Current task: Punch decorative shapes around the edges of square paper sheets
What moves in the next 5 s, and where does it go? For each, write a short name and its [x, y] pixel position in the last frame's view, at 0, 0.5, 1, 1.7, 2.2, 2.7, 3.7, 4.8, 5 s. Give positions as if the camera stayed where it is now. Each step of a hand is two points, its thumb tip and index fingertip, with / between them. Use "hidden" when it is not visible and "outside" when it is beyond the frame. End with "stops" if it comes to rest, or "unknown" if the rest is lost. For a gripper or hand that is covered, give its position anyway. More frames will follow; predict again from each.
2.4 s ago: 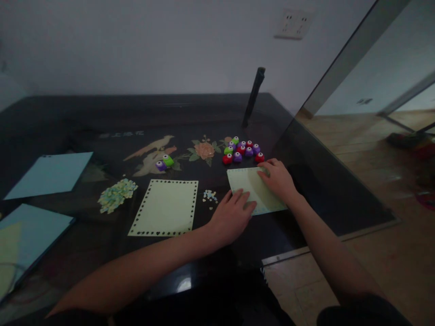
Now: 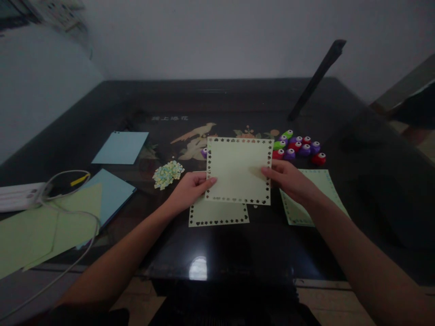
light green punched paper sheet: [239, 170] [258, 158] [294, 149] [292, 149] [294, 149] [300, 144] [326, 137] [328, 135] [328, 133]
purple craft punch: [205, 153] [205, 153] [205, 153] [206, 155] [216, 156] [229, 162] [252, 169] [250, 168] [248, 165]
left hand: [217, 181]/[216, 190] [215, 176]/[217, 188] [201, 149]/[202, 145] [206, 160]/[209, 151] [221, 163]/[217, 154] [231, 159]/[235, 157] [259, 182]/[253, 168] [256, 177]/[250, 164] [254, 175]/[246, 161]
right hand: [257, 169]/[254, 172] [261, 175]/[257, 162] [283, 168]/[282, 161] [281, 170]/[280, 159] [282, 170]/[282, 160] [285, 170]/[285, 163] [295, 167]/[297, 157] stops

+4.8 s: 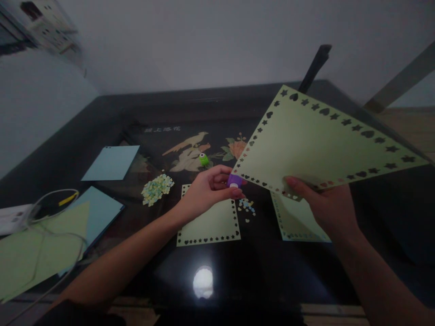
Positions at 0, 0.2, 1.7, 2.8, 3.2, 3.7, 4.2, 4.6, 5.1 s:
light green punched paper sheet: [315, 145] [314, 142] [294, 153] stops
left hand: [242, 191]/[236, 177] [240, 190]/[233, 174] [241, 186]/[239, 182] stops
right hand: [285, 178]/[288, 170] [283, 178]/[288, 167] [276, 183]/[280, 168] [275, 183]/[280, 168] [275, 183]/[279, 167] stops

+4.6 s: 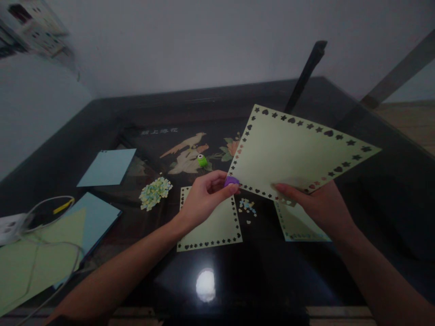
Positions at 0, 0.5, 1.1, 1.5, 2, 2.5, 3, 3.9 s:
purple craft punch: [232, 182] [231, 182] [231, 182] [231, 182] [231, 182] [231, 182] [231, 182] [238, 188]
left hand: [240, 186]/[237, 183] [239, 187]/[237, 184] [240, 186]/[238, 182] [238, 187]/[238, 182] [238, 186]/[238, 183] [239, 186]/[238, 183] [239, 186]/[236, 184] [247, 195]/[243, 187]

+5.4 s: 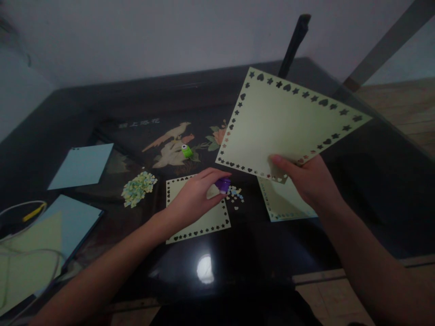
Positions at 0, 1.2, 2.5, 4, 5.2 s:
light green punched paper sheet: [284, 125] [346, 144] [305, 178] [293, 186] [293, 186]
purple craft punch: [223, 185] [241, 137] [245, 132] stops
left hand: [224, 193]/[231, 176] [246, 139]/[244, 135] [273, 178]/[275, 172] [211, 177]/[214, 175] [171, 189]/[172, 182]
right hand: [269, 158]/[268, 155] [339, 160]/[335, 157] [323, 170]/[328, 148] [318, 168]/[314, 165] [203, 178]/[205, 176]

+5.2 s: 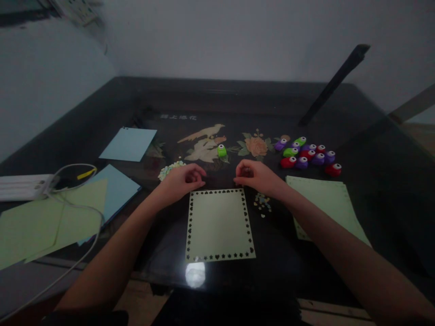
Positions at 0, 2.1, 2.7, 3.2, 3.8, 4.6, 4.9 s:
light green punched paper sheet: [220, 224] [210, 148] [236, 159] [238, 160] stops
green craft punch: [222, 151] hidden [274, 197] [269, 204] [269, 205] [264, 208] [263, 208]
left hand: [204, 182]/[204, 176] [211, 181]/[206, 192] [248, 187]/[246, 203] [247, 192]/[243, 206] [247, 192]/[243, 207] [249, 197]/[245, 209] [250, 198]/[244, 210]
right hand: [234, 180]/[237, 178] [227, 163]/[223, 155] [276, 202]/[267, 188] [268, 210]/[264, 197] [268, 210]/[264, 198] [261, 216]/[264, 206] [262, 216]/[261, 204]

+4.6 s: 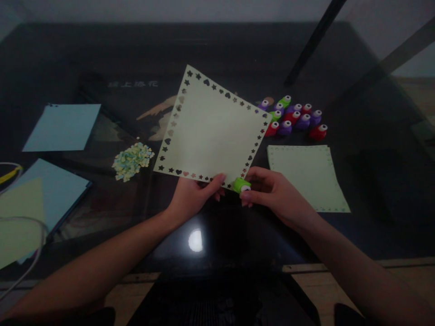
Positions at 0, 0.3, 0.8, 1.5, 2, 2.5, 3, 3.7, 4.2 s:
light green punched paper sheet: [211, 131] [210, 132] [212, 132] [215, 131] [217, 129] [221, 127] [206, 123] [204, 126] [202, 126]
green craft punch: [242, 186] [241, 186] [242, 185] [242, 187] [242, 187] [242, 189] [245, 186] [264, 170] [261, 175]
left hand: [224, 177]/[220, 191] [225, 177]/[219, 192] [225, 178]/[221, 192] [226, 178]/[221, 192] [227, 179]/[222, 194] [227, 178]/[221, 194] [221, 171]/[219, 186] [218, 169]/[217, 184] [218, 169]/[217, 183]
right hand: [236, 198]/[241, 185] [237, 197]/[238, 183] [237, 195]/[239, 189] [237, 195]/[236, 189] [237, 198]/[236, 187] [237, 198]/[237, 189] [240, 194]/[237, 179] [270, 157]/[247, 167] [262, 167]/[250, 173]

